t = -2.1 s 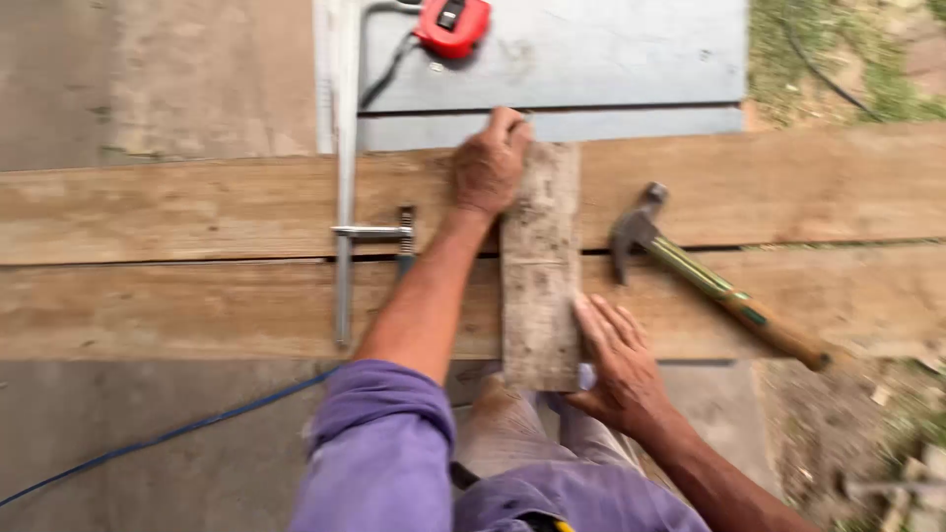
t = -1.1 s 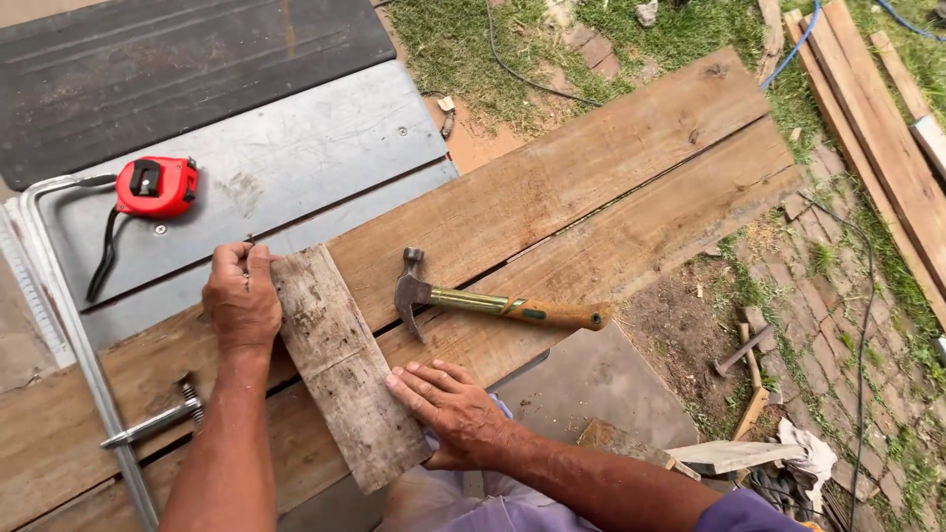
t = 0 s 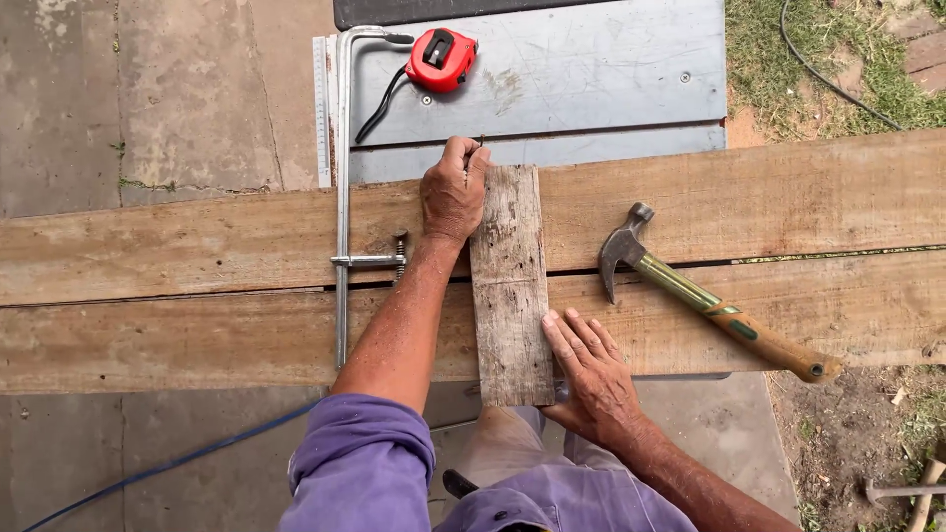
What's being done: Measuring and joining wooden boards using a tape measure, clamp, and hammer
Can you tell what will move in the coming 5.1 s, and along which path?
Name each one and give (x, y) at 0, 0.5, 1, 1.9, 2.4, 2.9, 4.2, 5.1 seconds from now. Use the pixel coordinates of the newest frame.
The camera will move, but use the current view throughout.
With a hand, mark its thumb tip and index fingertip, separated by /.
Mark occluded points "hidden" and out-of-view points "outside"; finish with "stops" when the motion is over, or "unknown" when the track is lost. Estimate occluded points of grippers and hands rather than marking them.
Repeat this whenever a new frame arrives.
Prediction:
claw hammer with green and wooden handle: (699, 297) (699, 297) (699, 297) (699, 297) (690, 297) (643, 239) (660, 226) (791, 99)
short weathered wooden board: (510, 284) (509, 286) (510, 288) (528, 292) stops
small metal nails: (477, 143) (485, 147) (488, 147) (506, 190) (517, 189) hidden hidden hidden
left hand: (484, 151)/(477, 154) (488, 155)/(477, 161) (491, 155)/(479, 163) (519, 181)/(513, 176) (529, 183)/(520, 178) (527, 183)/(524, 175) (519, 198)/(526, 187) (495, 218)/(492, 224)
right hand: (536, 400)/(545, 324) (532, 403)/(544, 325) (534, 404)/(545, 326) (716, 355)/(744, 302) (742, 359)/(761, 339) (702, 311)/(679, 321) (714, 283)/(701, 307) (843, 236)/(758, 237)

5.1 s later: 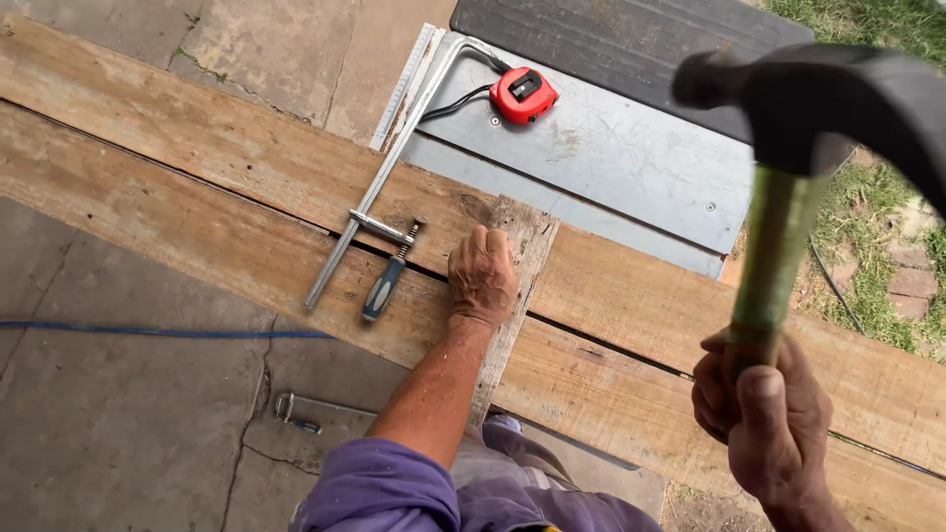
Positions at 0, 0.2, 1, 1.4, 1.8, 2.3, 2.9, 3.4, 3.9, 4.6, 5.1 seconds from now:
claw hammer with green and wooden handle: (772, 259) (616, 282) (940, 250) (690, 211) (618, 286) (619, 312) (651, 354) (652, 354) (650, 354) (648, 359) (645, 362)
small metal nails: hidden hidden hidden hidden hidden hidden hidden (448, 272) (452, 299) (429, 311) (466, 258)
left hand: (505, 242)/(500, 245) (503, 242)/(500, 247) (505, 241)/(497, 248) (501, 246)/(499, 247) (502, 243)/(500, 247) (511, 240)/(499, 247) (475, 252)/(480, 249) (443, 248)/(448, 247) (458, 295)/(441, 290) (430, 303)/(433, 314) (467, 259)/(469, 254)
right hand: (763, 374)/(704, 351) (643, 345)/(644, 369) outside/(835, 252) (715, 298)/(689, 311) (647, 343)/(641, 367) (646, 367)/(644, 392) (671, 385)/(654, 413) (665, 379)/(651, 406) (663, 378)/(649, 409) (660, 380)/(647, 411) (656, 384)/(646, 412)

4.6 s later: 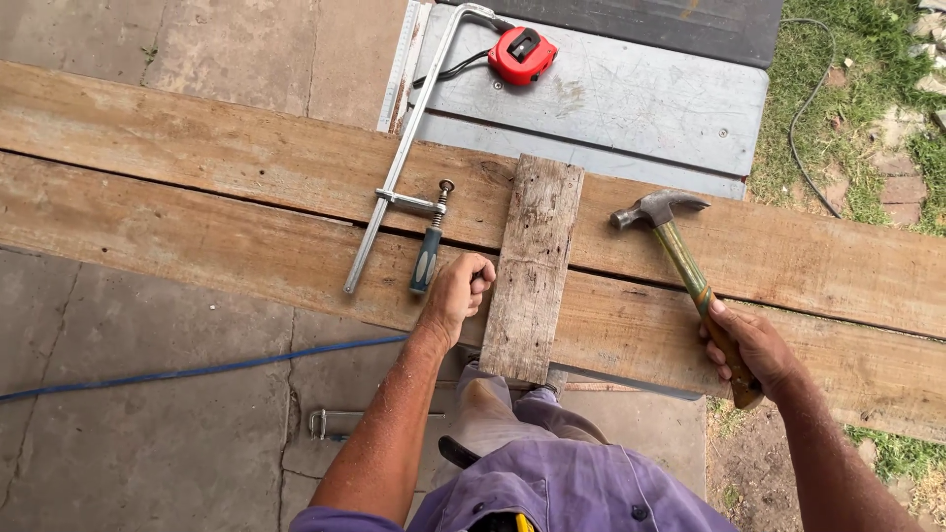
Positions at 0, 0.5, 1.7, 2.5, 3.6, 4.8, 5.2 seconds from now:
claw hammer with green and wooden handle: (698, 288) (695, 291) (695, 279) (609, 284) (716, 288) (874, 291) (794, 100)
small metal nails: (482, 276) (508, 218) (524, 226) hidden hidden hidden hidden
left hand: (482, 268)/(486, 278) (510, 218)/(508, 215) (523, 227)/(520, 220) (518, 234)/(520, 229) (508, 258)/(499, 268) stops
right hand: (714, 305)/(706, 339) (712, 308)/(705, 340) (710, 346)/(708, 345) (643, 346)/(648, 334) (754, 382)/(735, 345) (844, 357)/(797, 298) (785, 256)/(734, 243)

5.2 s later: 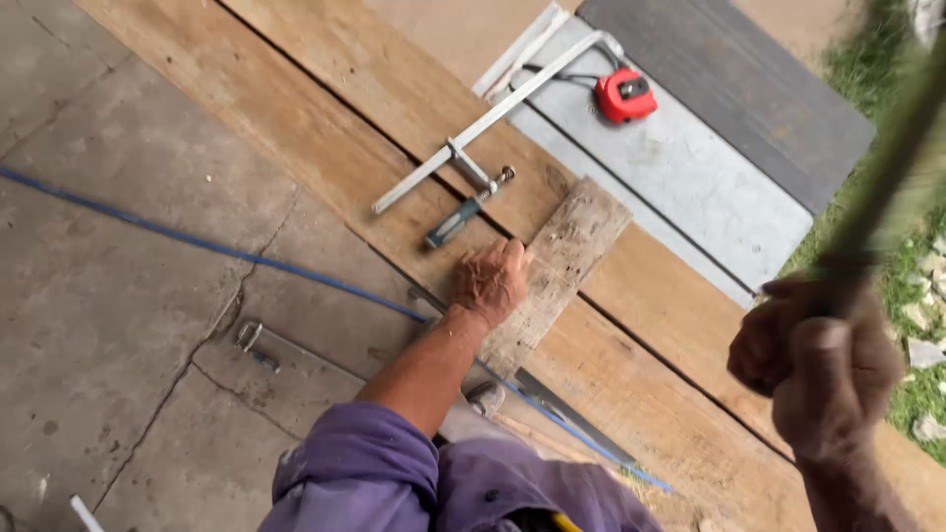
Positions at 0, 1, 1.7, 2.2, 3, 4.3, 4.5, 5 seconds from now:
claw hammer with green and wooden handle: (872, 207) (655, 278) (623, 332) (630, 440) (610, 446) (621, 452) stops
small metal nails: hidden hidden hidden hidden (516, 283) (507, 297) (522, 285) (561, 290)
left hand: (529, 267)/(515, 274) (531, 266)/(516, 270) (534, 266)/(514, 269) (498, 256)/(505, 254) (538, 261)/(539, 265) (499, 290)/(484, 296) (514, 293)/(511, 283) (562, 297)/(559, 294)
right hand: (806, 334)/(760, 313) (675, 347)/(669, 348) (638, 393)/(650, 409) (614, 495)/(606, 509) (587, 487)/(575, 506) (601, 487)/(595, 513) (603, 487)/(597, 512) (603, 490)/(604, 519)

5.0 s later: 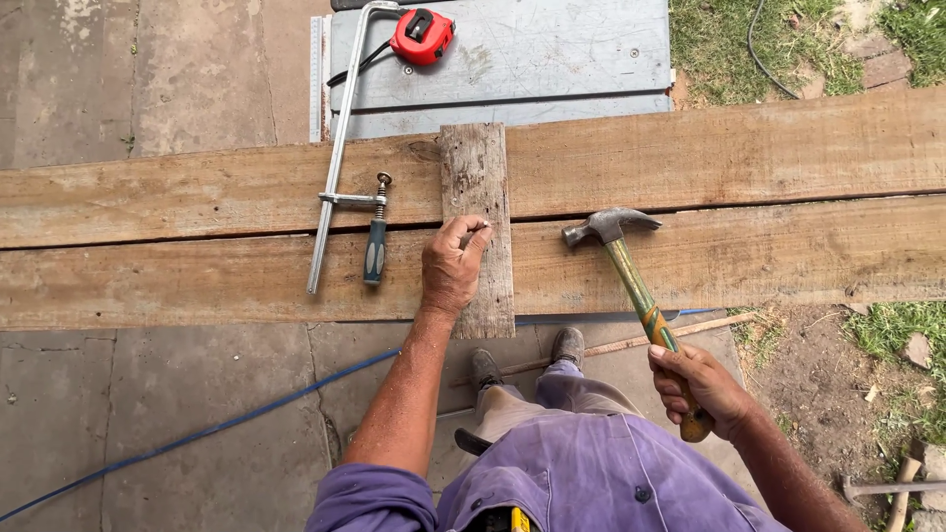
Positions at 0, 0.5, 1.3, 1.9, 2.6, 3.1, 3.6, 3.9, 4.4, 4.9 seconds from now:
claw hammer with green and wooden handle: (647, 307) (646, 307) (645, 306) (644, 307) (631, 304) (593, 292) (616, 297) (591, 267) (595, 282) (608, 300)
left hand: (488, 230)/(485, 231) (490, 230)/(489, 228) (491, 232)/(488, 227) (493, 234)/(488, 227) (495, 239)/(493, 236) (493, 239)/(492, 231) (491, 240)/(490, 236) (490, 242)/(489, 236) (461, 244)/(470, 236) (456, 245)/(461, 234)
right hand: (651, 349)/(671, 371) (650, 350)/(670, 370) (648, 350)/(669, 371) (642, 360)/(643, 364) (637, 362)/(643, 360) (607, 346)/(612, 335) (618, 346)/(614, 321) (610, 330)/(613, 318) (618, 332)/(628, 326) (631, 348)/(639, 339)

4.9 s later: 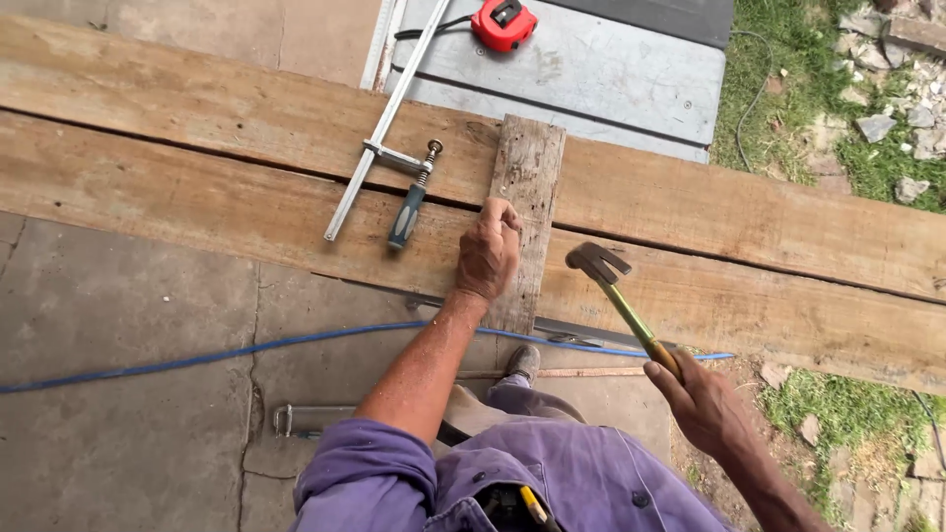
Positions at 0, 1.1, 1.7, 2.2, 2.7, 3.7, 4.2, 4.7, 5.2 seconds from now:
claw hammer with green and wooden handle: (633, 319) (626, 334) (625, 336) (625, 337) (625, 339) (569, 342) (621, 399) (699, 391) (649, 348)
small metal nails: hidden (480, 252) (493, 259) (499, 267) (496, 274) hidden hidden hidden hidden
left hand: (501, 232)/(511, 222) (481, 257)/(476, 253) (496, 245)/(493, 243) (499, 269)/(497, 264) (499, 274)/(498, 272) (501, 290)/(500, 276) stops
right hand: (650, 368)/(651, 362) (630, 378)/(640, 396) (628, 376)/(639, 396) (626, 378)/(639, 398) (626, 378)/(639, 399) (581, 391)/(595, 400) (609, 416)/(606, 418) (645, 421)/(625, 411) (617, 406)/(620, 430)

